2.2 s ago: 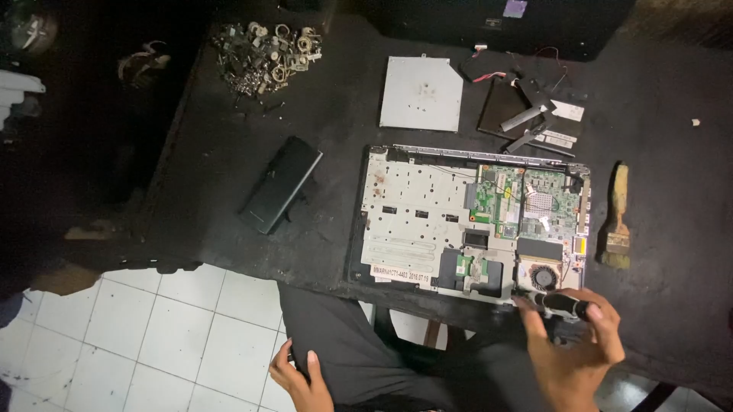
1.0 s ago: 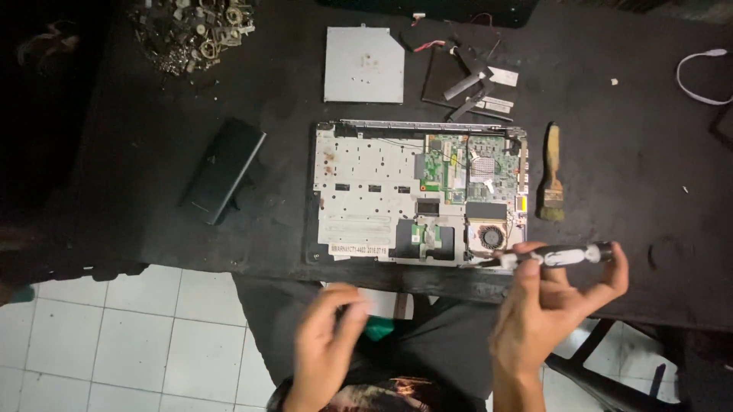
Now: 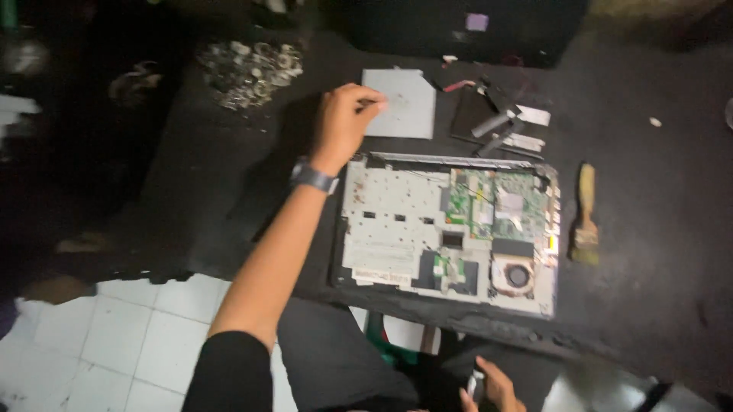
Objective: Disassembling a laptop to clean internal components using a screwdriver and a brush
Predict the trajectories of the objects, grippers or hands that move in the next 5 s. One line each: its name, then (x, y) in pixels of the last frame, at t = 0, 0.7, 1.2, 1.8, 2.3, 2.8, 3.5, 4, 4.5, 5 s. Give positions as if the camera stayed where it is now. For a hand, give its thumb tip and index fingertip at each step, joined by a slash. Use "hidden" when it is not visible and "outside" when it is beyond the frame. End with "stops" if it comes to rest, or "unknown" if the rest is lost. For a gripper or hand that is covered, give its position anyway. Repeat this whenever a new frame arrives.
black and white screwdriver: (474, 385) (477, 378) (549, 362) (513, 270) (532, 267) (711, 201) (657, 153) hidden hidden hidden
small laptop cooling fan: (515, 276) (515, 276) (515, 276) (508, 274) (520, 275) (620, 188) (580, 136) stops
left hand: (384, 103)/(387, 101) (377, 93)/(380, 90) (303, 324)/(305, 323) (308, 347)/(299, 349) stops
right hand: (463, 389)/(481, 359) (465, 383)/(482, 357) (537, 372)/(522, 373) (511, 293)/(518, 252) (527, 279)/(537, 257) (640, 186)/(660, 184) (627, 153)/(626, 141) unknown

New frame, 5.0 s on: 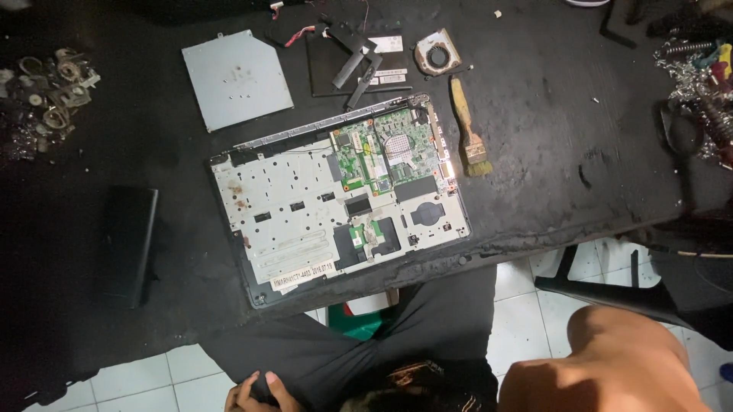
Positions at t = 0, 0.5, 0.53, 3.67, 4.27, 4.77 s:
black and white screwdriver: hidden hidden hidden (495, 94) (451, 131) (409, 176)
right hand: (618, 322)/(619, 329) (578, 296)/(597, 316) (569, 304)/(591, 327) (480, 106)/(499, 59) (425, 138)/(445, 87) (392, 177)/(377, 169)

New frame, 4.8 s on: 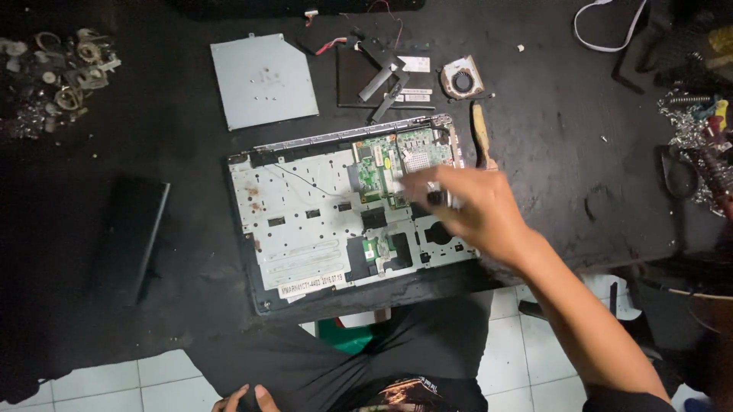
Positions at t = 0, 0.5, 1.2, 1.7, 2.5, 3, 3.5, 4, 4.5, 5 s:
thin black antenna wire: (312, 185) (316, 176) (323, 162) (322, 161) (320, 161) (322, 160) (290, 132) (242, 89) (286, 74) (307, 85)
right hand: (417, 197)/(406, 189) (437, 217)/(415, 201) (425, 211)/(410, 199) (444, 204)/(408, 200) (446, 202)/(407, 200) (448, 209)/(413, 207) (411, 180)/(377, 164) outside (238, 4)/(245, 10) (287, 14)/(297, 15)

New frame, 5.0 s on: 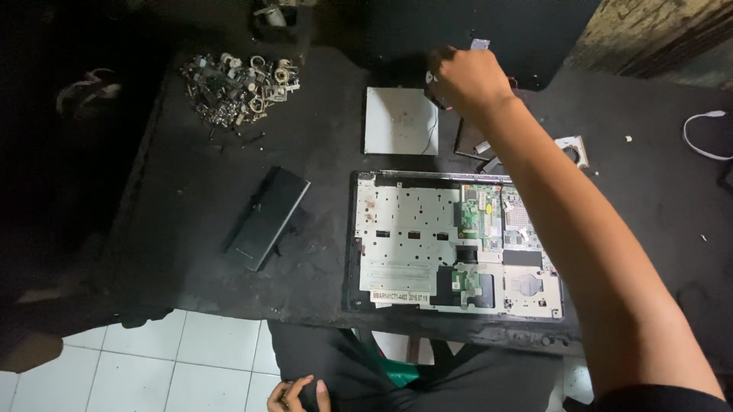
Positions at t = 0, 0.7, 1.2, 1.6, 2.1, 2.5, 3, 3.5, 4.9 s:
black and white screwdriver: hidden (667, 226) (641, 283) (608, 229) (607, 220) (575, 225) (574, 220) (580, 221) (582, 218)
thin black antenna wire: (433, 130) (432, 146) (432, 157) stops
left hand: (319, 379)/(309, 379) (306, 382)/(295, 389) unknown
right hand: (441, 75)/(448, 77) (661, 223)/(645, 216) (637, 293)/(689, 266) (584, 233)/(655, 221) (585, 224)/(652, 209) (558, 232)/(604, 217) (549, 233)/(599, 209) (546, 236)/(615, 205) (549, 233)/(622, 203)

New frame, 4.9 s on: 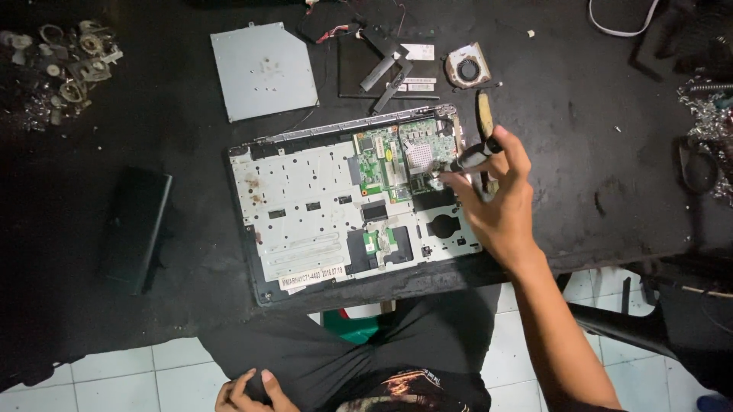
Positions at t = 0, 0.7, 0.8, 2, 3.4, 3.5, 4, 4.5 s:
black and white screwdriver: (470, 157) (470, 165) (466, 164) (528, 258) (523, 138) (483, 101) (460, 96) (418, 114)
left hand: (263, 371)/(253, 375) (264, 370)/(253, 374) (264, 369)/(253, 374) (424, 295)/(435, 279) (238, 81)/(237, 65) (230, 102)/(231, 90) (228, 363)/(228, 346) (226, 355)/(207, 351)
right hand: (446, 178)/(501, 133) (447, 182)/(498, 145) (450, 181)/(489, 139) (489, 277)/(590, 228) (476, 151)/(566, 107) (455, 119)/(533, 66) (431, 114)/(482, 68) (416, 131)/(429, 87)

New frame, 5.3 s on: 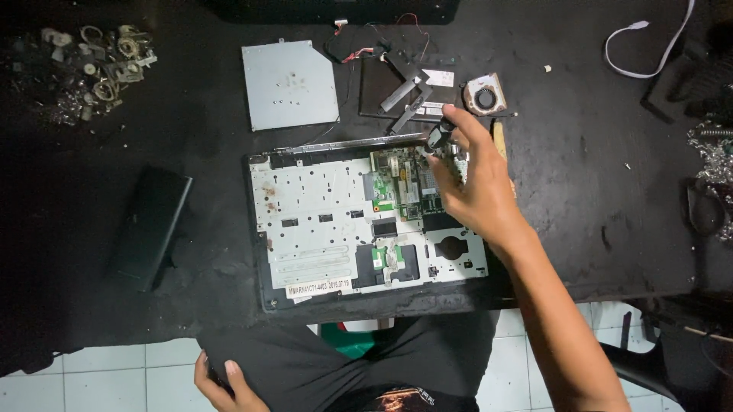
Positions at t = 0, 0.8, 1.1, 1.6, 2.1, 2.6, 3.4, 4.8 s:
black and white screwdriver: (439, 135) (441, 134) (450, 132) (477, 137) (465, 135) (445, 143) (441, 143) (491, 256)
left hand: (226, 360)/(205, 356) (225, 361)/(206, 355) (224, 363)/(206, 356) (227, 365)/(205, 358) (224, 365)/(206, 357) (224, 365)/(205, 357) (223, 365)/(205, 357) (397, 307)/(404, 297)
right hand: (433, 159)/(452, 109) (420, 158)/(458, 104) (427, 154)/(468, 107) (445, 151)/(513, 112) (439, 149)/(494, 112) (428, 154)/(460, 118) (430, 155)/(457, 119) (465, 275)/(543, 222)

